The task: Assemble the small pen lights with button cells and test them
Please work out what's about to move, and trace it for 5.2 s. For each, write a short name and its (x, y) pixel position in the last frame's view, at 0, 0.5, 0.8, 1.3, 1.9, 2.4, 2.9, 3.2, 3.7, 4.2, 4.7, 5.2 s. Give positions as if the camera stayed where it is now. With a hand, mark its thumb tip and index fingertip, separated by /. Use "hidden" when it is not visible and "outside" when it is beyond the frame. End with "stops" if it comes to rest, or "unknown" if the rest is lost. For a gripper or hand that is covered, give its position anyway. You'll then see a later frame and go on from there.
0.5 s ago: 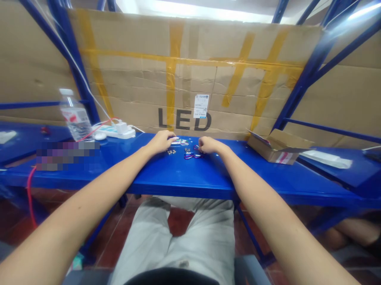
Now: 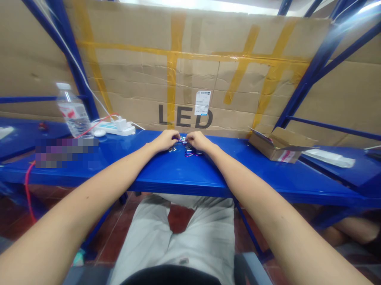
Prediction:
left hand: (177, 140)/(180, 140) (181, 139)/(184, 141) (180, 140)/(184, 144) (181, 136)/(178, 133) (182, 127)/(177, 134) (165, 112)/(180, 120) (165, 114)/(181, 123) (167, 115)/(181, 125) (168, 116)/(181, 127) (168, 117)/(182, 127) (168, 116)/(182, 126) (166, 114)/(183, 125)
right hand: (190, 140)/(185, 143) (190, 141)/(185, 143) (192, 142)/(187, 144) (189, 137)/(187, 134) (183, 137)/(179, 136) (184, 135)/(182, 134) (182, 137)/(179, 135) (181, 138)/(178, 134) (182, 138)/(179, 135) (182, 139)/(179, 134) (182, 140)/(179, 137) (182, 140)/(176, 135)

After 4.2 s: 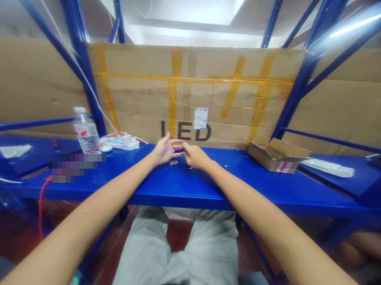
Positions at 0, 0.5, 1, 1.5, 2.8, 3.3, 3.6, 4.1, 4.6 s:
left hand: (169, 132)/(183, 141) (169, 132)/(183, 141) (168, 130)/(183, 140) (168, 130)/(184, 139) (179, 136)/(182, 143) (177, 152)/(178, 151) (177, 155)/(177, 155) (176, 155)/(177, 155) (162, 155)/(157, 155)
right hand: (183, 153)/(180, 148) (183, 154)/(180, 151) (183, 153)/(177, 149) (183, 151)/(177, 148) (184, 151)/(180, 146) (188, 151)/(187, 153) (190, 155)/(187, 154) (186, 153)/(190, 159) (195, 148)/(195, 154)

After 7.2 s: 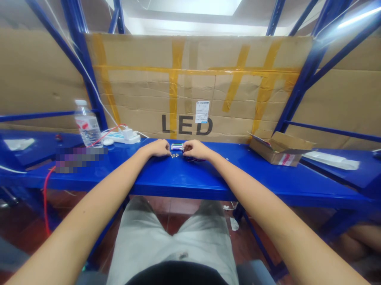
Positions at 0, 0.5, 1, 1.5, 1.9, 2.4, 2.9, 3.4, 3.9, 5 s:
purple pen light barrel: (184, 150) (184, 149) (184, 149) (184, 149) (183, 149) (188, 142) stops
left hand: (170, 154)/(167, 155) (167, 156)/(167, 156) (166, 156)/(167, 155) (166, 159)/(168, 157) (165, 159)/(167, 157) (184, 145)/(186, 145) stops
right hand: (185, 155)/(184, 153) (185, 155)/(184, 153) (185, 155)/(184, 153) (184, 155)/(184, 153) (185, 156)/(183, 153) (191, 145)/(187, 143) stops

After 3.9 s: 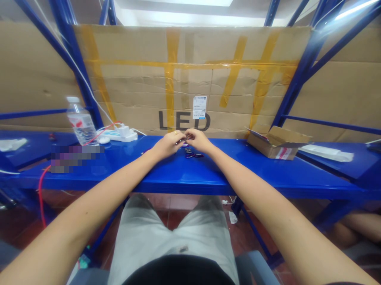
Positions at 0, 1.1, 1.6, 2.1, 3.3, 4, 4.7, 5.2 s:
left hand: (184, 140)/(186, 141) (182, 141)/(185, 139) (182, 140)/(181, 138) (182, 140)/(182, 138) (182, 140)/(182, 138) (187, 142)/(186, 137) (189, 150)/(188, 139) (187, 142)/(185, 136)
right hand: (188, 141)/(185, 139) (189, 140)/(185, 138) (188, 134)/(180, 135) (189, 134)/(183, 134) (184, 127)/(188, 131) (186, 124)/(189, 131) (181, 134)/(188, 138) (188, 126)/(191, 130)

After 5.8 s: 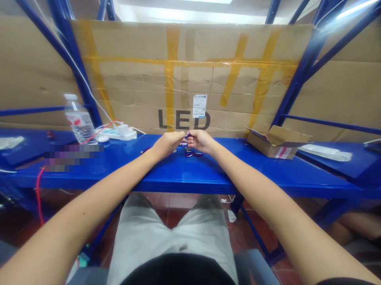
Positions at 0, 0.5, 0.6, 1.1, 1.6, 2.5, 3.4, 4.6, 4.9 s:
purple pen light barrel: (188, 135) (187, 135) (188, 135) (188, 133) (188, 135) (188, 135) (187, 136) (181, 142) (181, 141)
left hand: (184, 138)/(181, 142) (185, 138)/(184, 138) (185, 138)/(185, 138) (184, 139)/(185, 137) (184, 138)/(184, 139) (183, 137)/(184, 137) (184, 136)/(184, 137) (166, 149)/(168, 150) (163, 148)/(166, 149)
right hand: (187, 134)/(189, 133) (187, 135)/(189, 132) (187, 134)/(189, 133) (187, 124)/(191, 128) (187, 133)/(191, 133) (187, 134)/(191, 133) (186, 135)/(186, 136) (183, 145)/(179, 144) (178, 146)/(181, 146)

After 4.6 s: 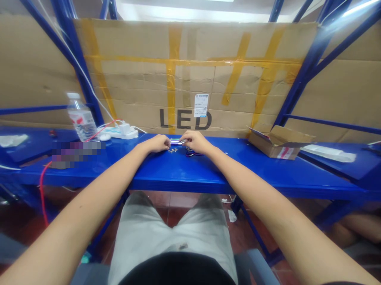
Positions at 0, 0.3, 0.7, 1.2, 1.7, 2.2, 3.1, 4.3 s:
left hand: (167, 149)/(169, 150) (164, 148)/(167, 148) (167, 146)/(170, 144) (181, 135)/(181, 135) (184, 139)/(187, 136) (179, 134)/(181, 133) (169, 145)/(173, 145) (172, 142)/(174, 142)
right hand: (184, 144)/(180, 143) (179, 146)/(182, 145) (183, 152)/(179, 151) (186, 143)/(181, 143) (182, 141)/(182, 141) (186, 140)/(181, 138) (182, 142)/(183, 138) (181, 151)/(180, 147)

